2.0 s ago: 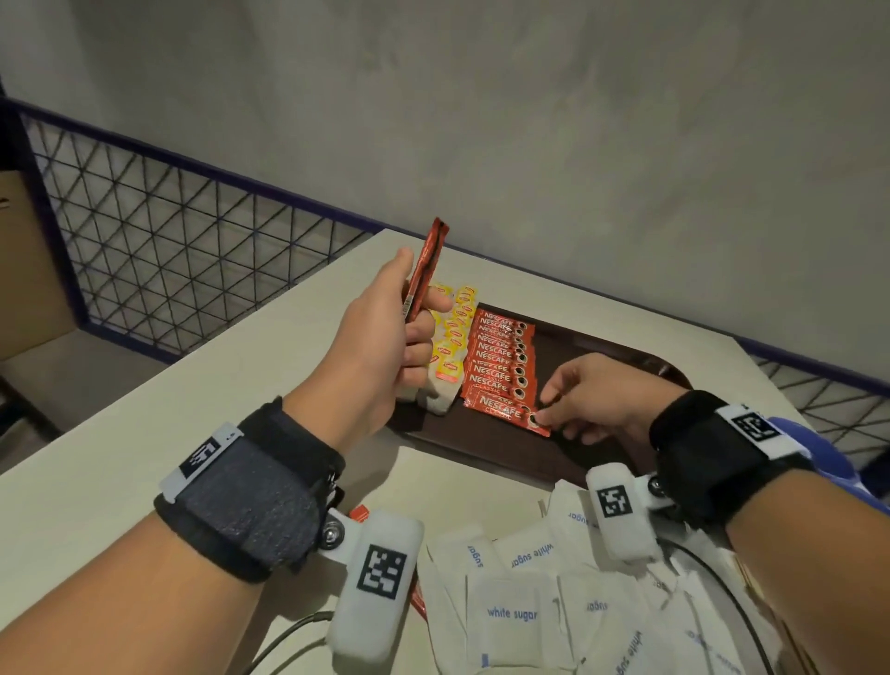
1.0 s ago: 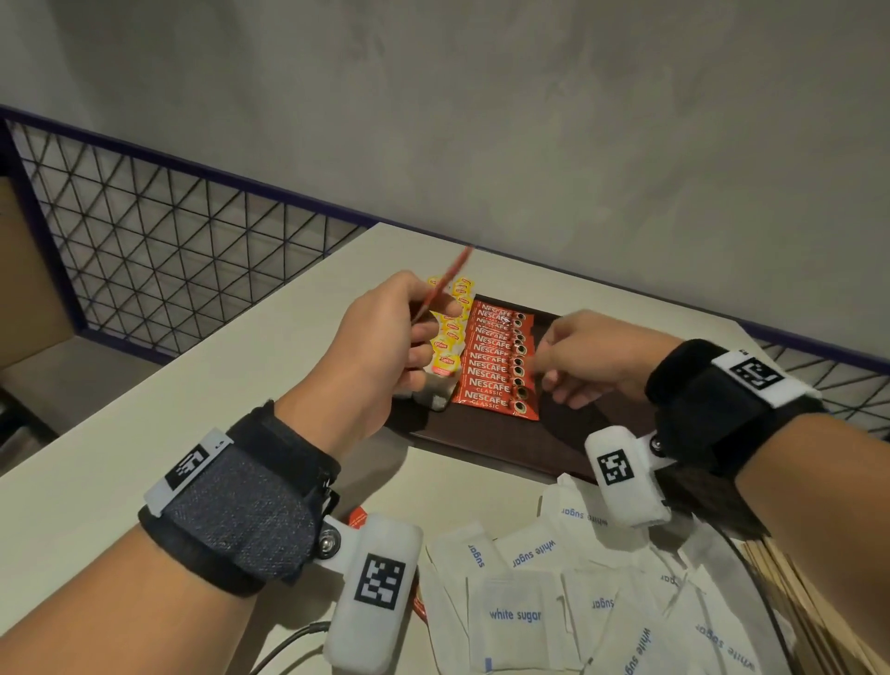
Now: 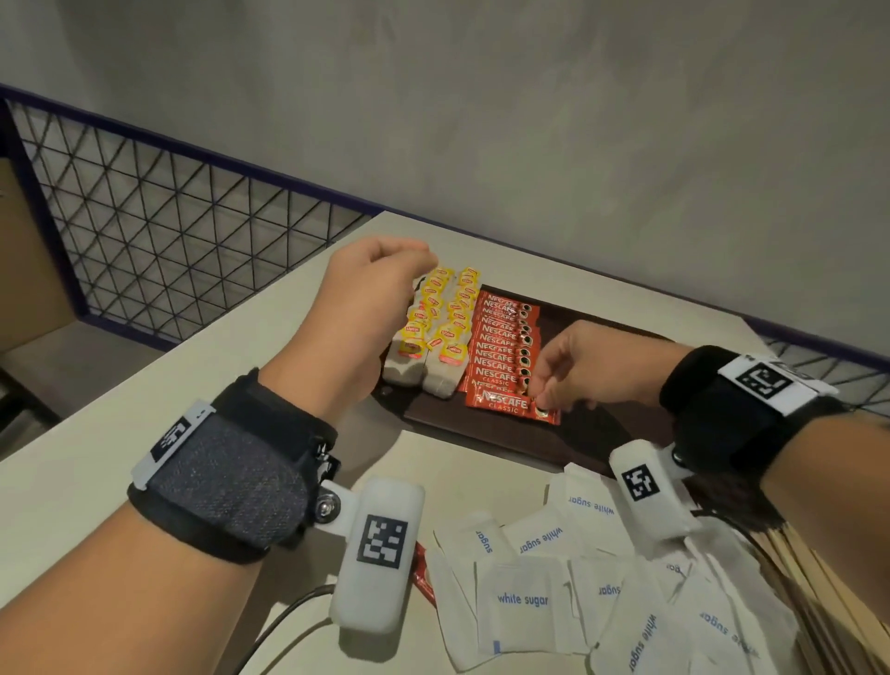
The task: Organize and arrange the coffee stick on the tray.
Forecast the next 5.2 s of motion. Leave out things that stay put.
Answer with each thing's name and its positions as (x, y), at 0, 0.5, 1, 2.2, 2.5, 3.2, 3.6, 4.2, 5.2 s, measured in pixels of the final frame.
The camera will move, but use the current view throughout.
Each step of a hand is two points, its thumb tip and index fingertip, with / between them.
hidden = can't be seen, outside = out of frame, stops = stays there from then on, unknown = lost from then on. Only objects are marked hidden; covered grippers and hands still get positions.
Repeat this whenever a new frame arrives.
red Nescafe coffee stick: (421, 573) (421, 573) (406, 511) (612, 378) (592, 366) (588, 383) (514, 426) (496, 422) (493, 415)
left hand: (430, 256)/(432, 245) (392, 239)/(389, 230) (377, 224)/(375, 220) (588, 382)/(584, 373) (562, 364)/(557, 338) (456, 278)/(459, 278) (420, 254)/(427, 256) (420, 245)/(426, 250) (422, 246)/(428, 250)
right hand: (537, 403)/(537, 401) (496, 373)/(520, 378) (407, 527)/(428, 528) (608, 381)/(598, 359) (626, 375)/(619, 363) (640, 392)/(641, 378) (547, 427)/(551, 422) (497, 402)/(499, 387) (550, 404)/(541, 392)

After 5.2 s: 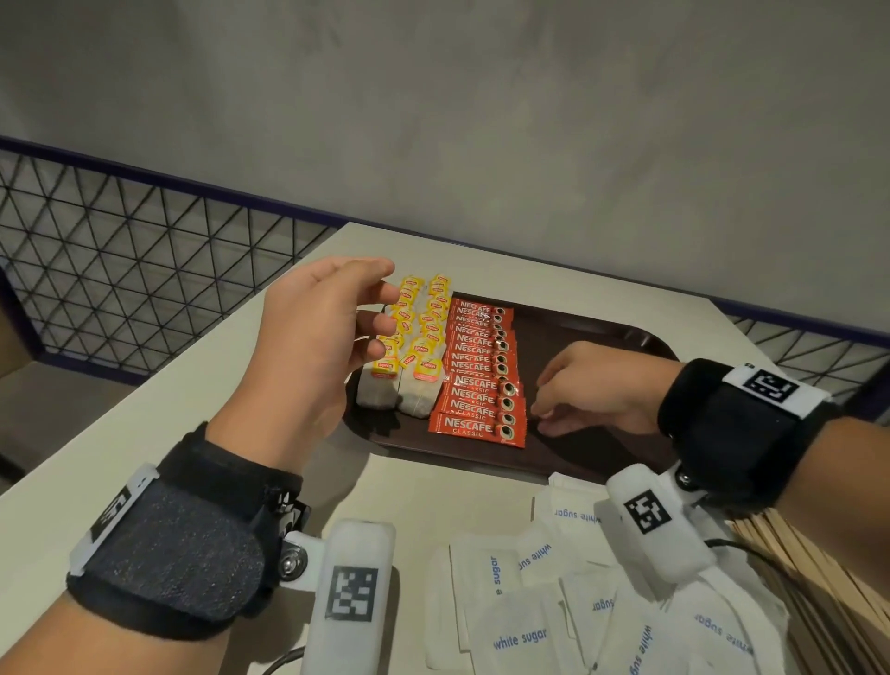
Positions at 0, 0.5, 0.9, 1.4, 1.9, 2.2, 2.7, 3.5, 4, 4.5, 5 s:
red Nescafe coffee stick: (477, 429) (477, 429) (477, 429) (477, 429) (477, 429) (477, 429) (477, 429) (477, 429) (501, 415) (469, 423) (478, 435)
left hand: (384, 266)/(391, 269) (390, 266)/(395, 271) (389, 264)/(393, 269) (390, 266)/(396, 270) (388, 268)/(392, 273) (409, 278)/(418, 283) (483, 313)/(423, 302) (433, 306)/(403, 322) (498, 423)/(484, 414) (419, 426)/(430, 425) (444, 444)/(448, 440)
right hand: (530, 412)/(521, 400) (538, 391)/(527, 381) (527, 369)/(519, 371) (533, 384)/(525, 382) (568, 454)/(549, 395) (537, 459)/(540, 451) (583, 273)/(551, 315) (560, 253)/(546, 306) (537, 295)/(522, 334) (552, 333)/(541, 365) (551, 387)/(545, 395)

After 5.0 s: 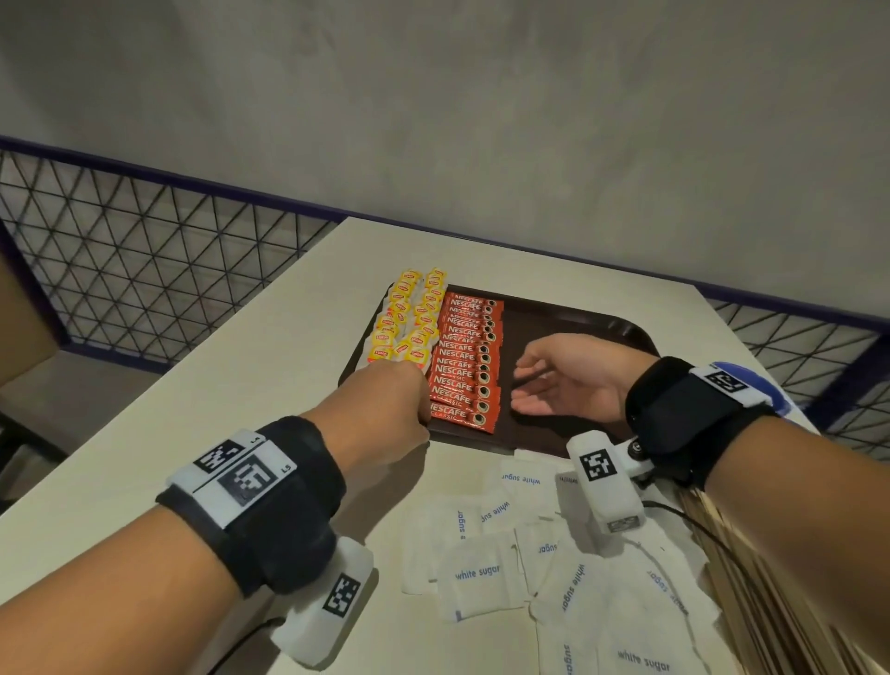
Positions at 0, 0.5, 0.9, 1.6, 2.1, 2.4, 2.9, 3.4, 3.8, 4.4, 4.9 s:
red Nescafe coffee stick: (456, 415) (458, 416) (467, 417) (474, 413) stops
left hand: (425, 422)/(429, 419) (447, 429)/(439, 422) (460, 436)/(455, 423) (478, 434)/(477, 427) (478, 434)/(471, 430) (474, 435)/(464, 443) (476, 435)/(469, 439) (478, 433)/(469, 438) (473, 433)/(455, 442) (450, 427)/(448, 429) (454, 430)/(451, 418)
right hand: (519, 372)/(516, 379) (498, 386)/(498, 393) (510, 374)/(511, 384) (506, 333)/(499, 350) (509, 309)/(508, 335) (505, 298)/(503, 334) (513, 285)/(509, 324) (510, 274)/(506, 311) (512, 264)/(513, 298) (509, 357)/(517, 374) (513, 345)/(516, 372)

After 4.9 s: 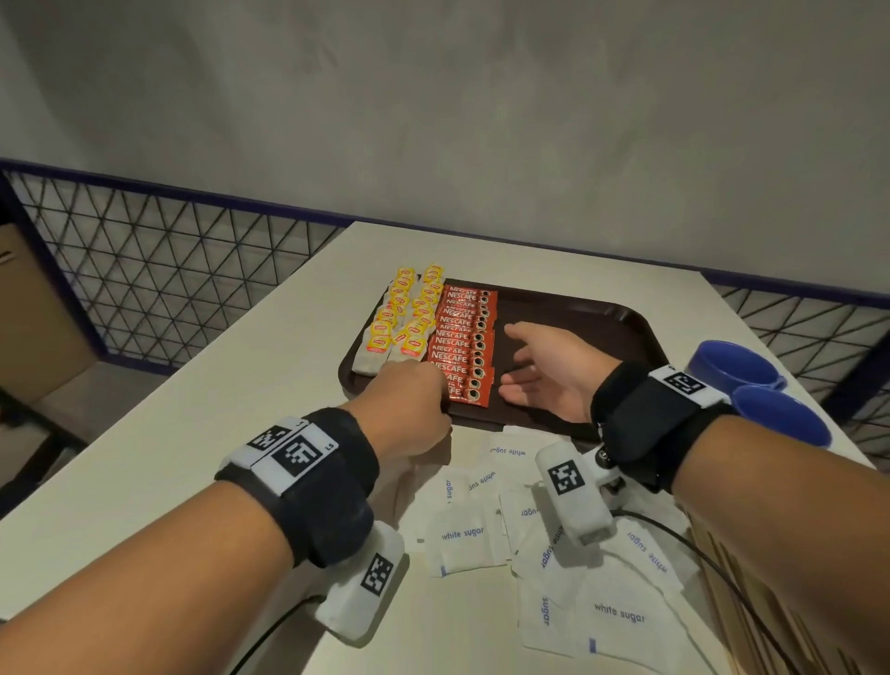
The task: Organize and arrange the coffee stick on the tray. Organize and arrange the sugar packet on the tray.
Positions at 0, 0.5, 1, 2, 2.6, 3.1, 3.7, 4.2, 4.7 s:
white sugar packet: hidden hidden (475, 495) (549, 333) (567, 377) (579, 360) (545, 345) (591, 345) (580, 344)
white sugar packet: hidden hidden (592, 545) (621, 344) (600, 360) (639, 334) (596, 356) (597, 350) (585, 348)
left hand: (448, 410)/(446, 400) (502, 583)/(448, 447) (485, 520)/(473, 412) (544, 345)/(543, 331) (570, 368)/(588, 373) (568, 353)/(581, 353) (532, 315)/(529, 317) (563, 351)/(561, 335) (570, 349)/(567, 353)
right hand: (501, 328)/(508, 356) (617, 616)/(584, 474) (579, 535)/(578, 498) (621, 348)/(610, 346) (597, 380)/(567, 368) (631, 339)/(637, 321) (586, 372)/(573, 346) (591, 363)/(594, 346) (587, 361)/(579, 350)

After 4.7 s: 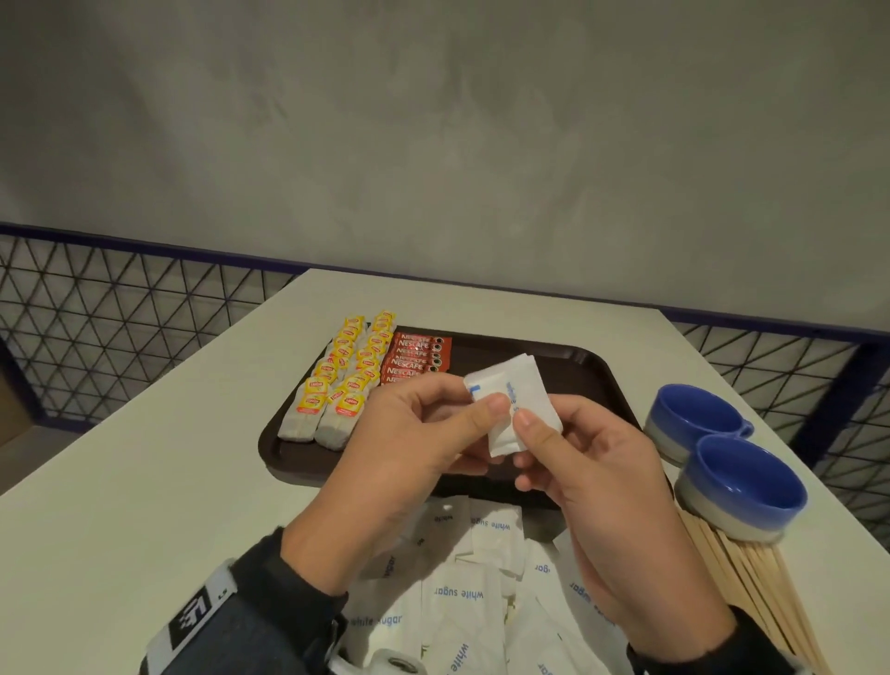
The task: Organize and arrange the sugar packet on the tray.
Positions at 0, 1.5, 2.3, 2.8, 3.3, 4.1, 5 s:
white sugar packet: (509, 401) (478, 339) stops
white sugar packet: (515, 405) (481, 341) (473, 338) stops
small stack of white sugar packets: hidden hidden hidden (462, 599) (470, 496) (500, 403) (488, 410)
left hand: (501, 406)/(500, 409) (430, 372)/(435, 374) (413, 356)/(417, 361) (409, 363)/(412, 368) (442, 364)/(449, 378) (451, 344)/(489, 387) (476, 383)/(478, 408)
right hand: (522, 419)/(512, 406) (470, 346)/(496, 315) (476, 565)/(463, 509) (437, 652)/(441, 543) (465, 492)/(470, 477) (504, 420)/(499, 404) (498, 420)/(493, 365)

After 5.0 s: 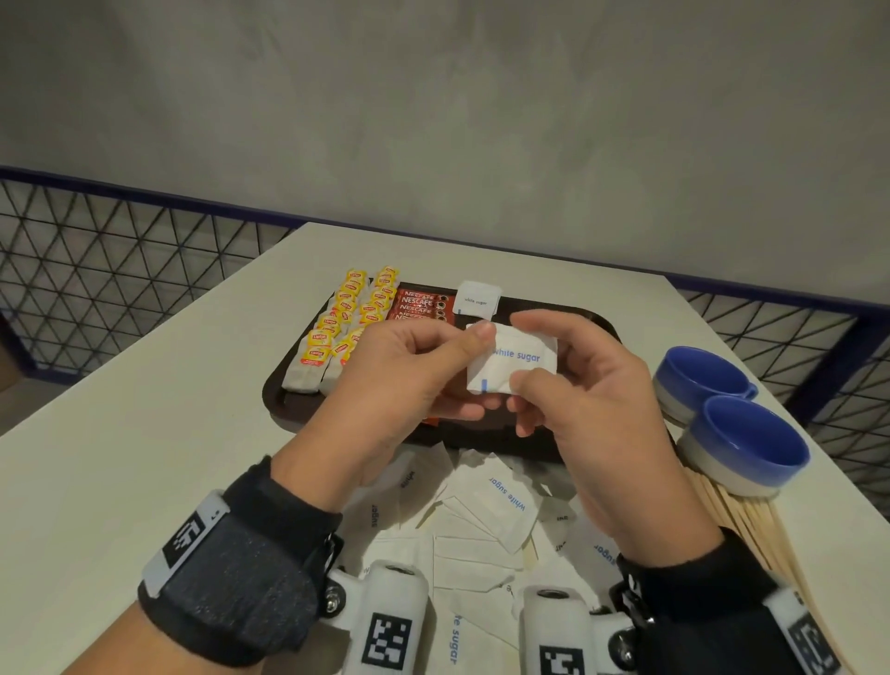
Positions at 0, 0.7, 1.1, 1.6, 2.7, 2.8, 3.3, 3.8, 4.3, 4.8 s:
small stack of white sugar packets: (510, 360) (517, 354) (523, 333) (485, 316) (478, 308) (479, 308) (476, 308) stops
pair of white sugar packets: hidden hidden hidden hidden hidden hidden hidden hidden (468, 532) (496, 375)
left hand: (495, 334)/(496, 360) (497, 360)/(500, 356) (483, 352)/(484, 342) (462, 346)/(470, 342) (452, 340)/(461, 336) (451, 341)/(460, 337) (447, 336)/(456, 332) (395, 294)/(400, 294) (401, 294)/(405, 299) (486, 333)/(497, 340)
right hand: (514, 373)/(513, 316) (552, 337)/(538, 337) (542, 327)/(537, 328) (498, 318)/(494, 311) (472, 315)/(494, 280) (474, 316)/(496, 285) (475, 315)/(494, 277) (411, 449)/(411, 425) (460, 549)/(431, 524) (504, 363)/(518, 301)

